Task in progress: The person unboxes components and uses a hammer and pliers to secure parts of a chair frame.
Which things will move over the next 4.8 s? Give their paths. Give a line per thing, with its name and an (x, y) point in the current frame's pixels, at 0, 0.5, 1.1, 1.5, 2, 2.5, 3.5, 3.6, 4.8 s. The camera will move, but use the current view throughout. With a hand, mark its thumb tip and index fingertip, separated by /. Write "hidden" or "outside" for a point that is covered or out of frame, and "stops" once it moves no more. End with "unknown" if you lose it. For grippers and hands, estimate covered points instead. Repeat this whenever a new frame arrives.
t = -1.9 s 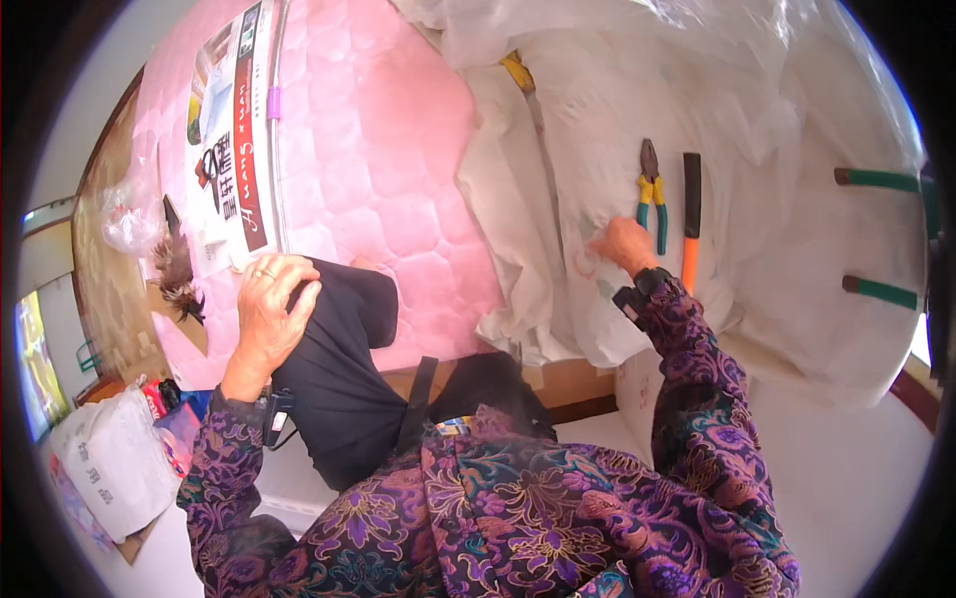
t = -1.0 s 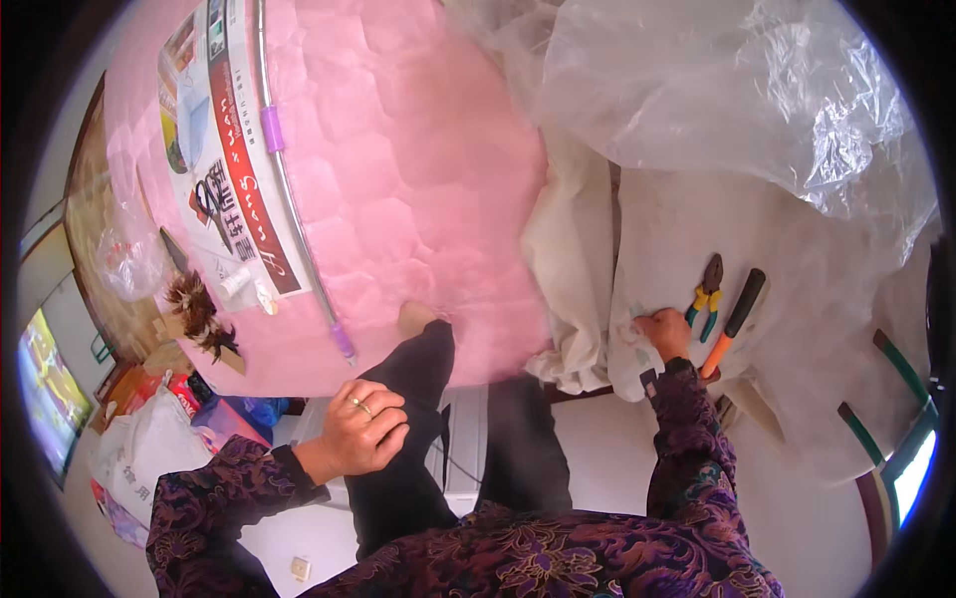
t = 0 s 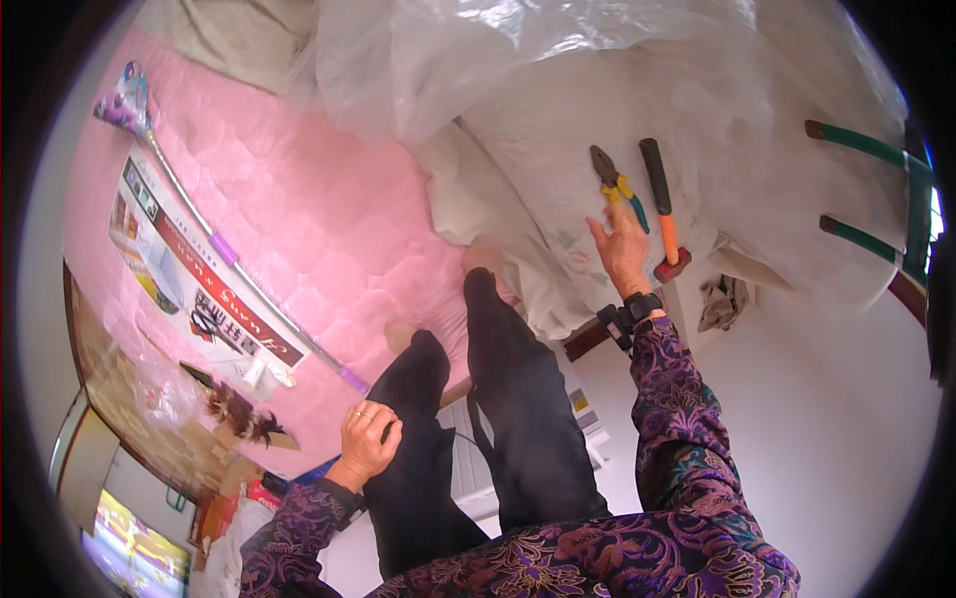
pliers with yellow and teal handles: (615, 187) (637, 215) (736, 370) (887, 353) (906, 435) hidden hidden (911, 364) (731, 323)
large clear plastic bag: (500, 37) (500, 37) (500, 37) (500, 37) (500, 37) (500, 37) (500, 37) (500, 37) outside
left hand: (398, 423)/(393, 423) (407, 403)/(401, 396) (402, 439)/(389, 413) (220, 427)/(211, 339) unknown
right hand: (588, 231)/(605, 219) (621, 226)/(635, 217) (712, 403)/(682, 368) (864, 396)/(848, 320) (878, 477)/(877, 402) unknown

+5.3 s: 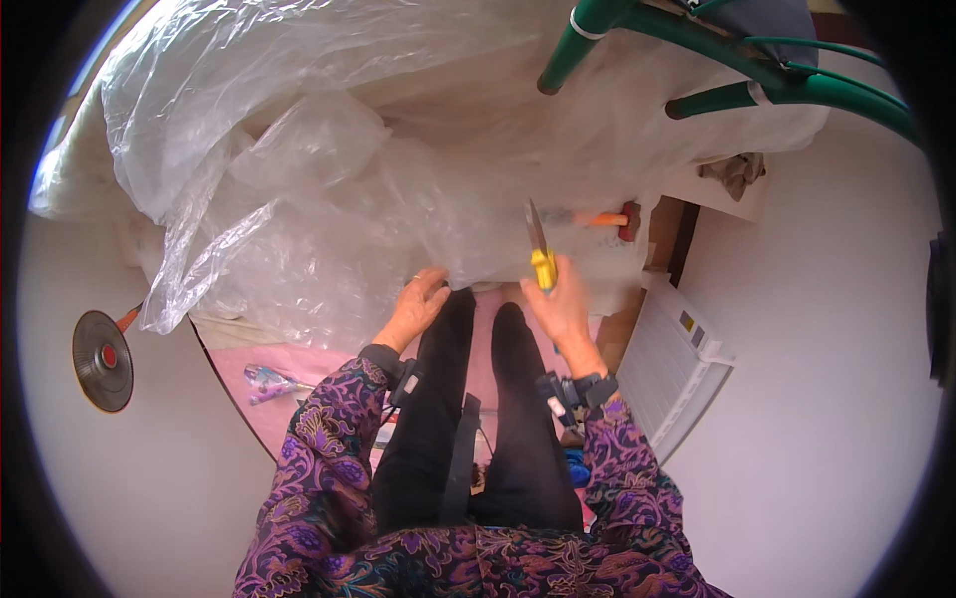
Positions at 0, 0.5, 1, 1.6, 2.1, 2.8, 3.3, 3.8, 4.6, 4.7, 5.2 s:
pliers with yellow and teal handles: (544, 269) (500, 288) (546, 363) (536, 394) (542, 395) (519, 352) (461, 141) (328, 302) (485, 265) (498, 274) (432, 216)
large clear plastic bag: (306, 172) (242, 139) (242, 139) (203, 146) (219, 176) (241, 259) (263, 260) (278, 274) (285, 289) (293, 289) (281, 295)
left hand: (447, 292)/(446, 276) (432, 257)/(432, 237) (347, 7)/(340, 50) (334, 38)/(344, 38) (290, 36)/(302, 40) (145, 332)/(146, 312) (183, 437)/(190, 418) (235, 424)/(238, 407) (252, 433)/(253, 423) (254, 429)/(257, 420) (248, 425)/(252, 417)
right hand: (528, 280)/(547, 268) (482, 308)/(488, 287) (515, 379)/(533, 357) (504, 410)/(518, 387) (512, 410)/(527, 386) (497, 369)/(510, 346) (437, 157)/(470, 141) (338, 313)/(339, 298) (484, 273)/(485, 265) (498, 283)/(500, 276) (429, 214)/(435, 204)

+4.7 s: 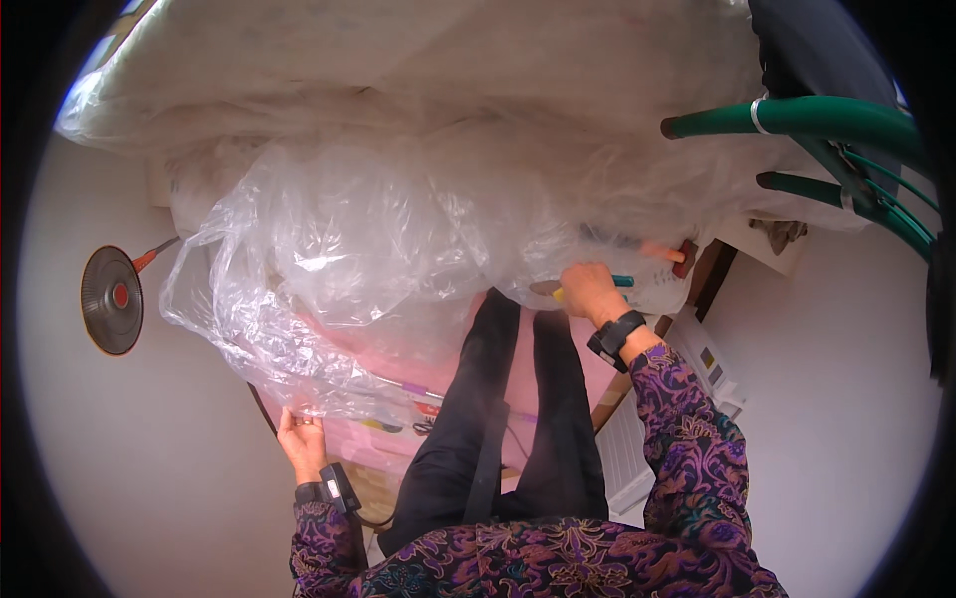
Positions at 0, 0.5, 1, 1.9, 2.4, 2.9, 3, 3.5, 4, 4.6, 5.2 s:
pliers with yellow and teal handles: (574, 287) (528, 220) (538, 297) (544, 166) (567, 324) (536, 353) (526, 345) (512, 311) (517, 310) (424, 368) (475, 357)
large clear plastic bag: (358, 266) (337, 269) (341, 275) (327, 294) (349, 317) (363, 317) (365, 321) (377, 330) (385, 335) (360, 335) (326, 310)
left hand: (285, 407)/(289, 398) (283, 403)/(289, 395) (283, 406)/(288, 398) (252, 396)/(253, 373) (244, 401)/(246, 375) (250, 397)/(251, 378) (253, 397)/(253, 379) (274, 398)/(278, 372) (284, 394)/(291, 368) (264, 408)/(264, 376) (229, 387)/(235, 361)
right hand: (573, 295)/(574, 289) (526, 218)/(531, 209) (538, 308)/(540, 298) (529, 158)/(551, 171) (559, 338)/(572, 320) (527, 367)/(543, 351) (518, 359)/(535, 345) (514, 317)/(516, 295) (519, 313)/(514, 296) (419, 368)/(418, 353) (366, 332)/(364, 316)

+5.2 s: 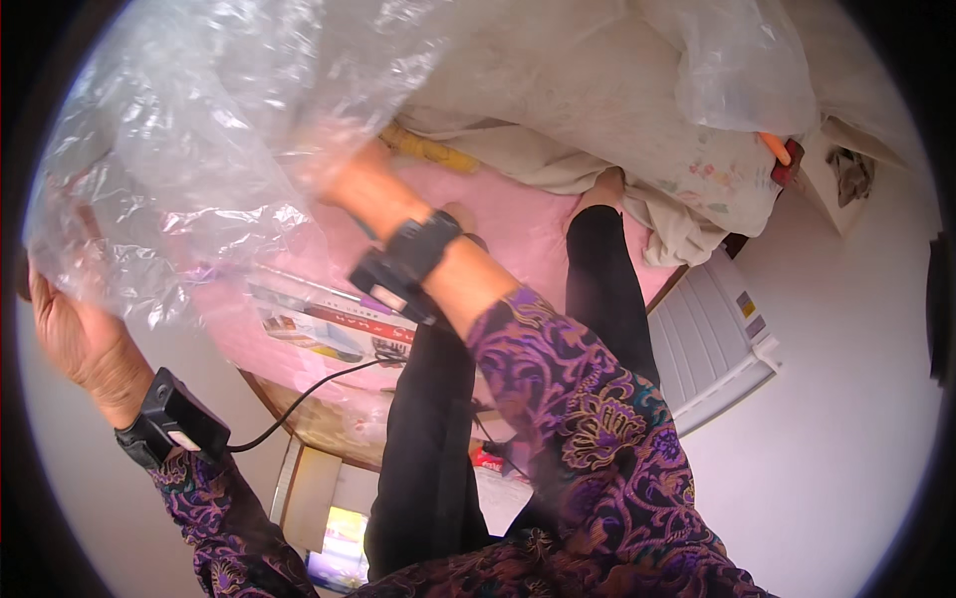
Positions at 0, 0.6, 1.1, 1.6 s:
pliers with yellow and teal handles: (492, 221) (603, 209) hidden hidden
large clear plastic bag: (239, 135) (310, 14) outside hidden
right hand: (300, 168)/(301, 144) (581, 220)/(601, 197) unknown

